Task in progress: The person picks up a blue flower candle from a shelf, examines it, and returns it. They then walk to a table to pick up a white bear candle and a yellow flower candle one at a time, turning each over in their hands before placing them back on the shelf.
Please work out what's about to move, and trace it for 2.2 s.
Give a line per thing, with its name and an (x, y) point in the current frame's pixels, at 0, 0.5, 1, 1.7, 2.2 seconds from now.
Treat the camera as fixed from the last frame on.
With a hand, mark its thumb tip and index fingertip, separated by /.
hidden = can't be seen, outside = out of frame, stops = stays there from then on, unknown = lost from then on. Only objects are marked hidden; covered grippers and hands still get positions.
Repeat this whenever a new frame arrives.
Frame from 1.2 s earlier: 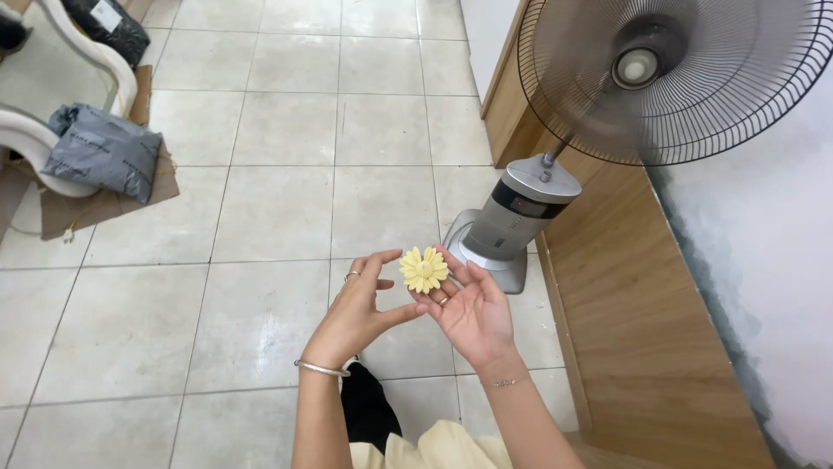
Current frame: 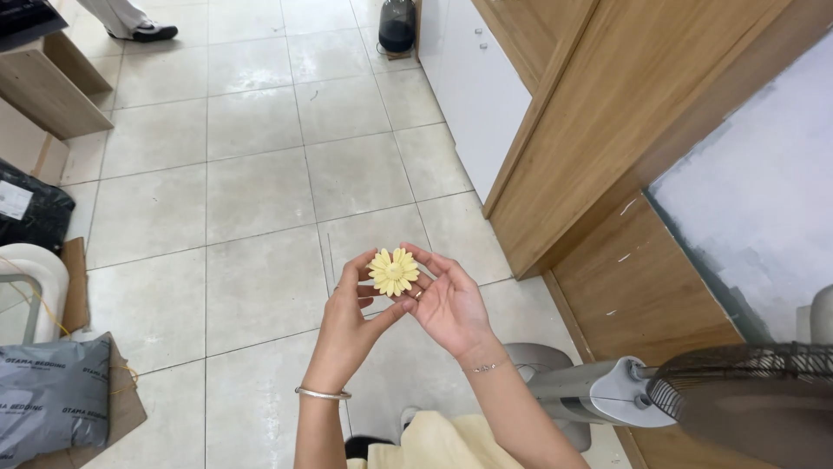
yellow flower candle: (393, 271) (393, 138) (388, 37) outside outside
left hand: (413, 308)/(376, 254) (394, 151)/(379, 117) (378, 37)/(384, 19) outside outside
right hand: (438, 256)/(404, 247) (427, 135)/(407, 129) (407, 44)/(404, 44) outside outside

